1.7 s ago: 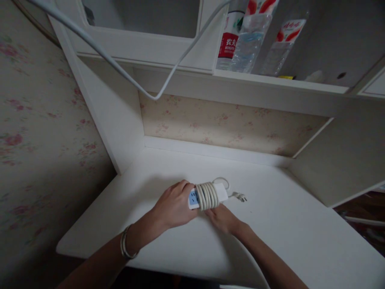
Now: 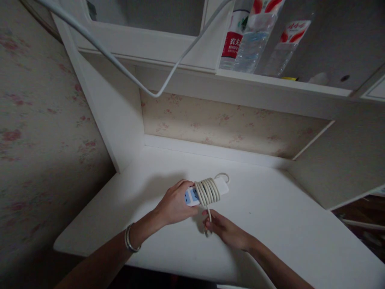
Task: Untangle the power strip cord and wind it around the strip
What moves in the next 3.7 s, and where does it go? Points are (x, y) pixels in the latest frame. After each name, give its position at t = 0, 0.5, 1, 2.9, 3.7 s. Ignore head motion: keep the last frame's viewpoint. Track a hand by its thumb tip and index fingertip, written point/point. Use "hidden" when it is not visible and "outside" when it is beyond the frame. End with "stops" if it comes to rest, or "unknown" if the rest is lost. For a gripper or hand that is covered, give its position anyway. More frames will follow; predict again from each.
white power strip with cord: (206, 192) (208, 194) (216, 215) (261, 186) (261, 184)
left hand: (194, 205)/(197, 189) (200, 208)/(199, 193) (205, 223)/(208, 211) (210, 219)/(214, 218) (206, 216)/(209, 218)
right hand: (208, 220)/(204, 224) (211, 227)/(204, 217) (206, 195)/(212, 204) (262, 177)/(263, 181) (267, 182)/(272, 183)

